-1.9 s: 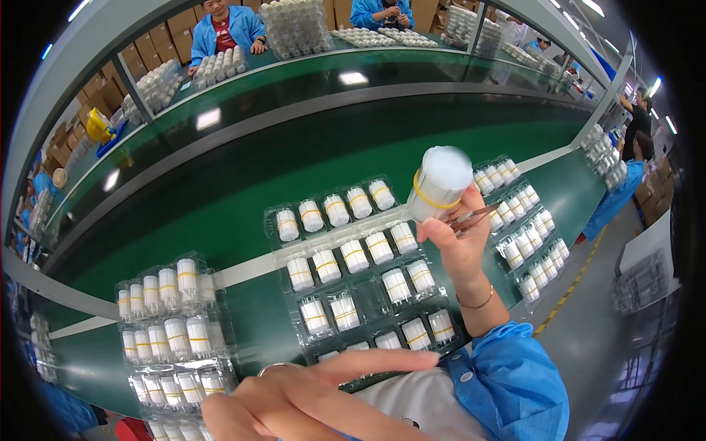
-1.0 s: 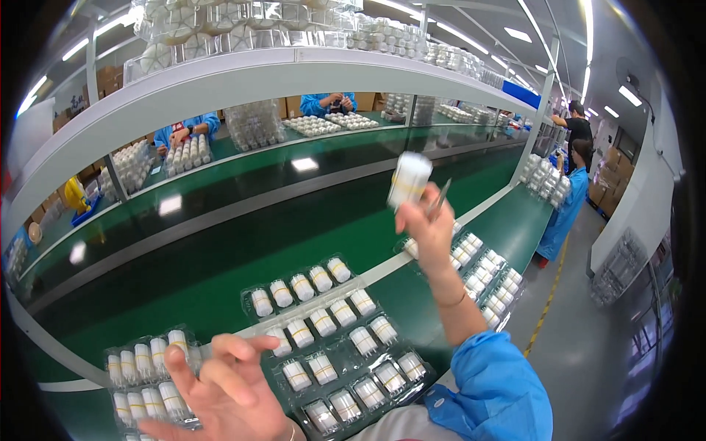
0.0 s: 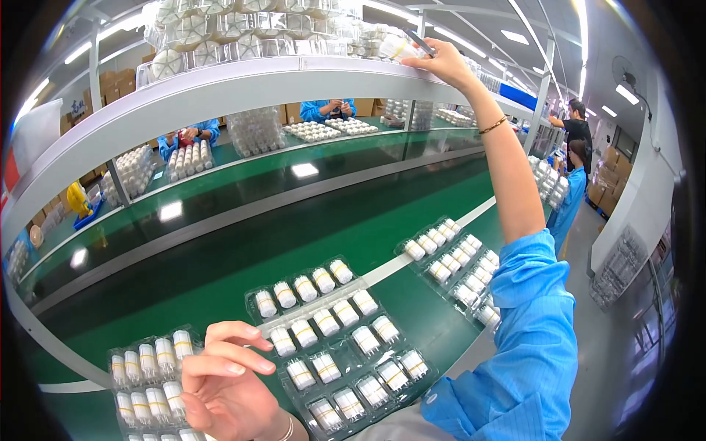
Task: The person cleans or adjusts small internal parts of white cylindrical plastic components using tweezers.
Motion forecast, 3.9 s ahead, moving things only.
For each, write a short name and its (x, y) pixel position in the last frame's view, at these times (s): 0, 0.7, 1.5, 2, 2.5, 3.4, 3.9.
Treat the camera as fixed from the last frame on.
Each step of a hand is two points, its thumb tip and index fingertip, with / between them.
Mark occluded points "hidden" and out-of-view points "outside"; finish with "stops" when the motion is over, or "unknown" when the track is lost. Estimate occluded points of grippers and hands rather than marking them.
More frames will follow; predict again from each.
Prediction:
metal tweezers with white tips: (420, 43) (410, 48) (391, 44) (392, 41) (453, 62) (400, 289) (392, 306)
left hand: (176, 395)/(237, 376) (193, 381)/(253, 363) (218, 381)/(270, 353) (229, 375)/(276, 352) (233, 369)/(279, 345) (326, 362)/(315, 348) (375, 354)/(354, 328)
right hand: (406, 63)/(414, 48) (407, 63)/(399, 43) (395, 59)/(388, 41) (402, 60)/(392, 38) (437, 71)/(437, 62) (387, 294)/(386, 300) (386, 311)/(386, 308)

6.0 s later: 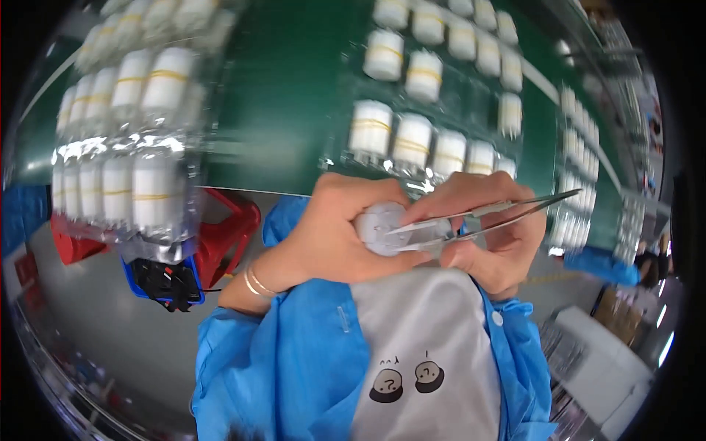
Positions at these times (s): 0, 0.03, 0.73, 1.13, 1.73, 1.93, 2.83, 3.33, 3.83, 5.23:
metal tweezers with white tips: (480, 218) (483, 225) (538, 246) (536, 233) (534, 246) (541, 249) (542, 240) (539, 234) (538, 246) (540, 243)
white cylinder bundle with yellow band: (384, 228) (385, 231) (447, 234) (452, 230) (449, 232) (451, 250) (455, 242) (457, 236) (453, 235) (463, 237)
left hand: (419, 259)/(408, 227) (420, 259)/(411, 227) (462, 255)/(457, 212) (468, 238)/(464, 208) (454, 241)/(459, 217) (459, 263)/(466, 238) (469, 274)/(470, 232) (459, 240)/(469, 207) (454, 238)/(463, 211) (471, 242)/(472, 210)
right hand: (433, 261)/(438, 214) (438, 263)/(442, 215) (528, 281)/(525, 235) (528, 262)/(524, 224) (506, 267)/(499, 241) (515, 286)/(519, 234) (531, 280)/(519, 229) (546, 267)/(528, 226) (514, 268)/(520, 233) (541, 267)/(527, 230)

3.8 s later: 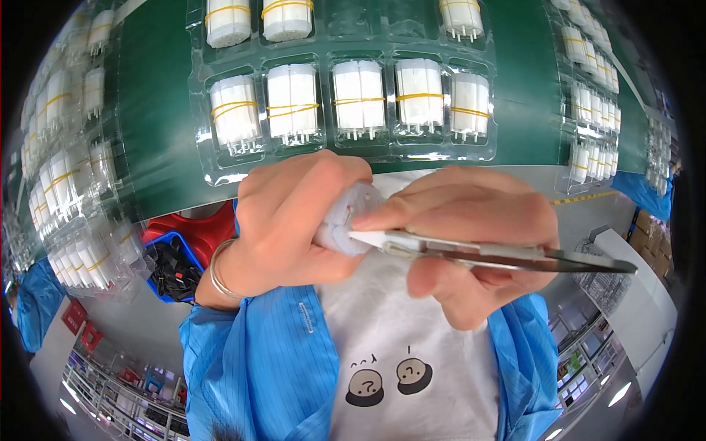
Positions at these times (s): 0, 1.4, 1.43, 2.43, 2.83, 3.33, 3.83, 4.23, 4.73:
metal tweezers with white tips: (485, 252) (491, 247) (492, 246) (495, 247) (497, 249) (496, 250) (495, 260) (504, 272) (510, 239)
white cylinder bundle with yellow band: (346, 220) (346, 229) (347, 229) (348, 270) (352, 239) (340, 234) (346, 235) (352, 271) (359, 244)
left hand: (367, 214)/(361, 176) (386, 223)/(362, 179) (385, 219)/(363, 176) (392, 299)/(379, 244) (390, 279)/(382, 223) (391, 244)/(350, 182) (380, 265)/(355, 184) (394, 298)/(387, 249) (398, 273)/(397, 224)
right hand: (412, 307)/(445, 221) (476, 312)/(463, 212) (483, 310)/(466, 211) (469, 347)/(467, 238) (399, 283)/(396, 223) (467, 301)/(472, 226) (439, 323)/(444, 229) (468, 353)/(471, 254) (428, 288)/(429, 220)

